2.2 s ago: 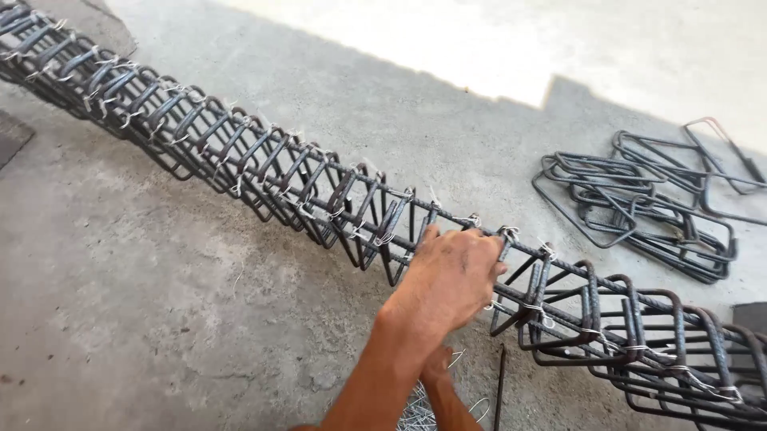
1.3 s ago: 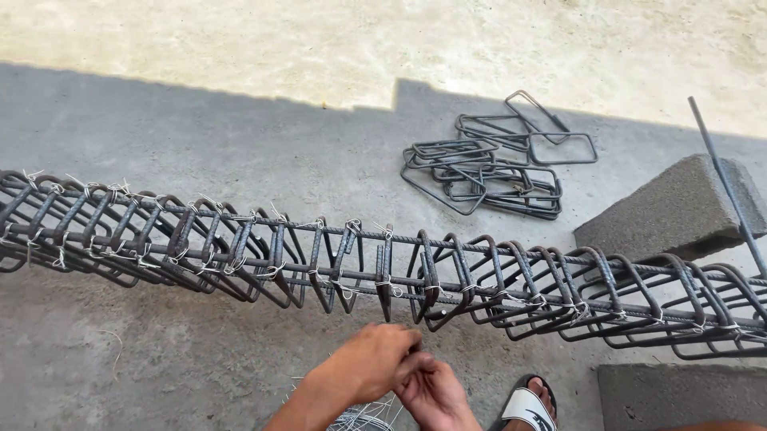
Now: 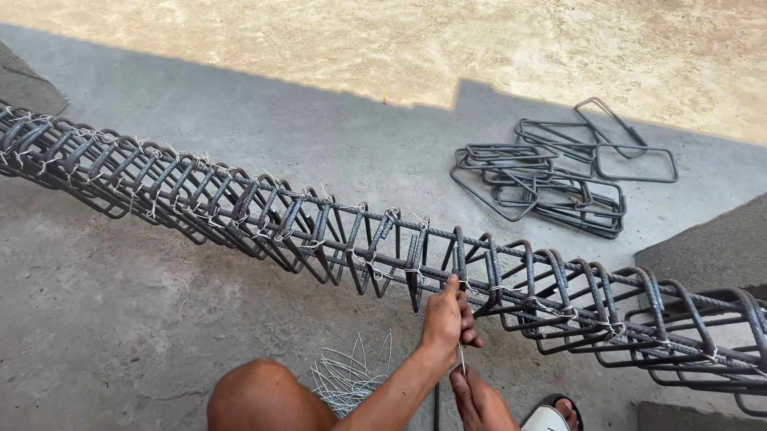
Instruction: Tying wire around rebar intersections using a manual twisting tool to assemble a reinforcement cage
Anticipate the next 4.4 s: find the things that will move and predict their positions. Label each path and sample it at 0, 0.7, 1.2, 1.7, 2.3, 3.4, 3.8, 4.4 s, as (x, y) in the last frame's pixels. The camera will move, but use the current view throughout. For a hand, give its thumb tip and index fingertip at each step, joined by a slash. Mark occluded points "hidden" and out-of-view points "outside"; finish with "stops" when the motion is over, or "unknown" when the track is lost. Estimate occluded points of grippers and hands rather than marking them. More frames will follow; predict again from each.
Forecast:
thin silver tie wire: (461, 353) (476, 335) (489, 320) (477, 325) (471, 307) (466, 247) (456, 245) hidden
left hand: (450, 276)/(461, 309) (447, 283)/(464, 339) (481, 295)/(513, 311) (475, 292)/(486, 320) (468, 278)/(486, 295) (444, 228)/(437, 232) (435, 229)/(434, 232) (456, 218)/(451, 220)
right hand: (458, 375)/(450, 386) (460, 375)/(454, 363) (484, 345)/(465, 360) (471, 353)/(459, 356) (484, 348)/(472, 338) (494, 272)/(493, 280) (474, 269)/(476, 270) (487, 242)/(486, 249)

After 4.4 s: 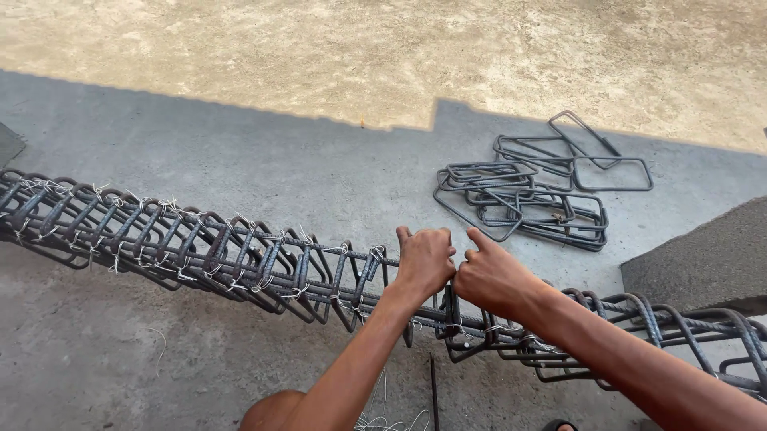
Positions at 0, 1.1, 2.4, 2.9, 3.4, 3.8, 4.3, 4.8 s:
T-handled metal wire twisting hook: (434, 397) (434, 397) (434, 397) (434, 397) (434, 397) (434, 397) (434, 397) (433, 424)
thin silver tie wire: hidden (458, 275) (437, 270) (437, 267) (436, 268) (436, 270) (440, 281) (440, 281)
left hand: (448, 253)/(442, 255) (462, 305)/(457, 278) (438, 255)/(433, 263) (436, 252)/(431, 260) (438, 252)/(436, 259) (439, 247)/(437, 256) (433, 255)/(427, 265) (436, 253)/(427, 262)
right hand: (481, 278)/(480, 285) (449, 285)/(448, 261) (444, 276)/(453, 271) (445, 276)/(460, 276) (457, 279)/(458, 287) (456, 280)/(455, 287) unknown

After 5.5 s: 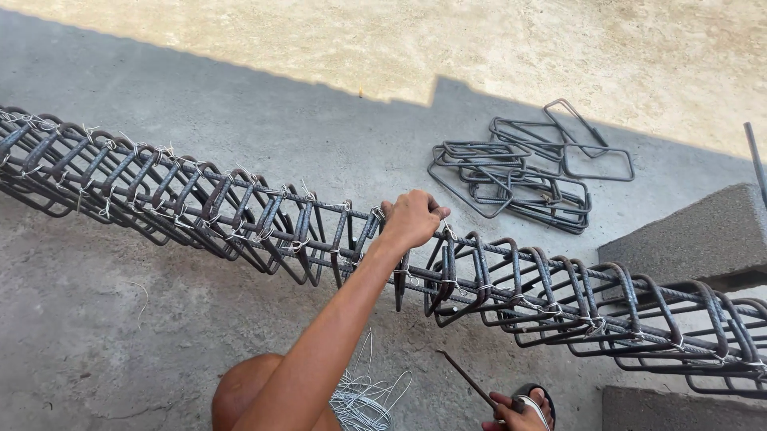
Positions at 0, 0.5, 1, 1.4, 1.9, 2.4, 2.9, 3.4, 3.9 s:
T-handled metal wire twisting hook: (476, 387) (499, 353) (536, 300) (530, 295) (551, 249) (559, 252) (531, 269) (524, 235) (507, 220)
left hand: (448, 209)/(438, 220) (451, 209)/(445, 218) (454, 212)/(442, 223) (456, 212)/(444, 224) (473, 248)/(450, 219) (473, 240)/(450, 209) (471, 236)/(452, 211) (469, 241)/(454, 212) (470, 240)/(459, 213)

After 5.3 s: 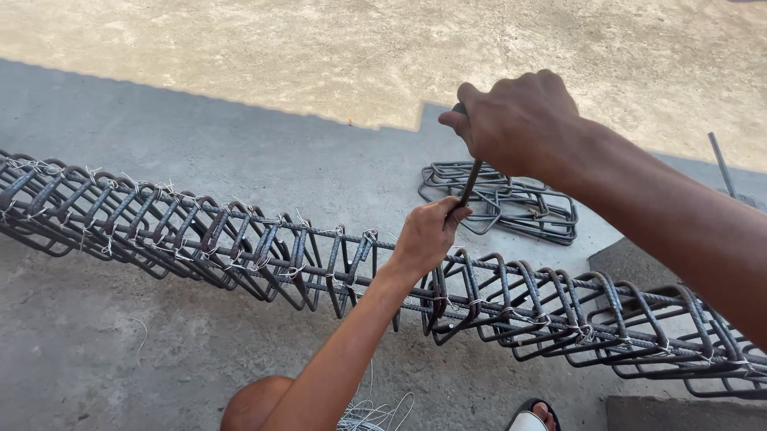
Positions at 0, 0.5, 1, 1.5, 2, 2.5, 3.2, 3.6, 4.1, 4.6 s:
T-handled metal wire twisting hook: (471, 182) (488, 179) (512, 191) (540, 257) (508, 332) (502, 327) (545, 230) (508, 205) (504, 192) (601, 287)
left hand: (471, 214)/(467, 217) (461, 220)/(474, 227) (470, 228)/(474, 240) (437, 255)/(426, 252) (434, 235)/(433, 237) (432, 237)/(430, 233) (432, 236)/(425, 240) (429, 236)/(427, 241) (435, 238)/(425, 247) (438, 236)/(424, 252)
right hand: (449, 119)/(476, 109) (504, 135)/(498, 126) (548, 206)/(541, 162) (580, 232)/(607, 227) (569, 356)/(562, 357) (564, 360)/(529, 348) (585, 211)/(564, 212) (549, 162)/(547, 163) (541, 140)/(529, 141) (624, 236)/(623, 240)

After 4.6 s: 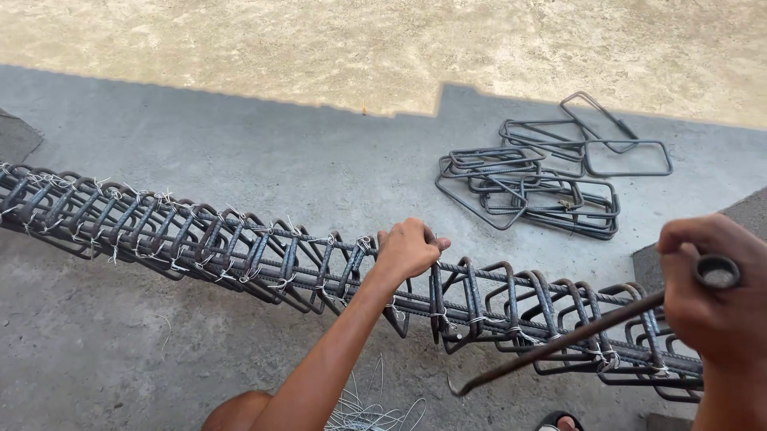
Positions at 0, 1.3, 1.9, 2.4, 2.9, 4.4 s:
T-handled metal wire twisting hook: (587, 332) outside stops
thin silver tie wire: hidden hidden hidden (453, 398) (534, 378) (541, 335)
left hand: (446, 241)/(431, 257) (363, 293)/(343, 304) (339, 323)/(316, 322) (463, 396)/(457, 416) (519, 403)/(514, 429) (534, 342)/(517, 344)
right hand: (657, 250)/(654, 257) (435, 425)/(425, 401) (416, 423)/(423, 418) (461, 393)/(463, 388) (569, 354)/(535, 357) (568, 344)/(548, 373)

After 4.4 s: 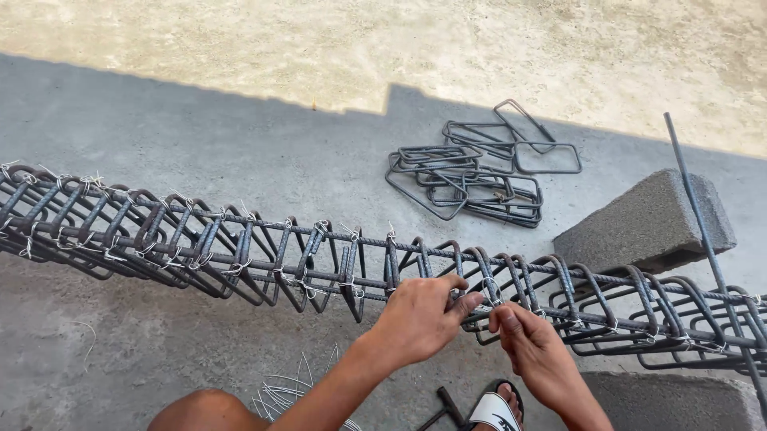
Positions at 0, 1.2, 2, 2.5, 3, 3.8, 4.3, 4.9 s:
thin silver tie wire: (485, 302) (443, 269) (440, 270) hidden hidden hidden (430, 338) (449, 326)
left hand: (481, 305)/(466, 312) (413, 252)/(411, 254) (410, 255)/(413, 249) (425, 371)/(399, 367) (404, 340)/(394, 335) (411, 337)/(391, 317) (412, 332)/(404, 314) (404, 338)/(411, 324)
right hand: (507, 308)/(491, 336) (466, 287)/(462, 283) (454, 267)/(457, 273) (509, 379)/(502, 379) (410, 342)/(411, 328) (434, 332)/(433, 322) (426, 331)/(427, 324) (447, 329)/(451, 321)

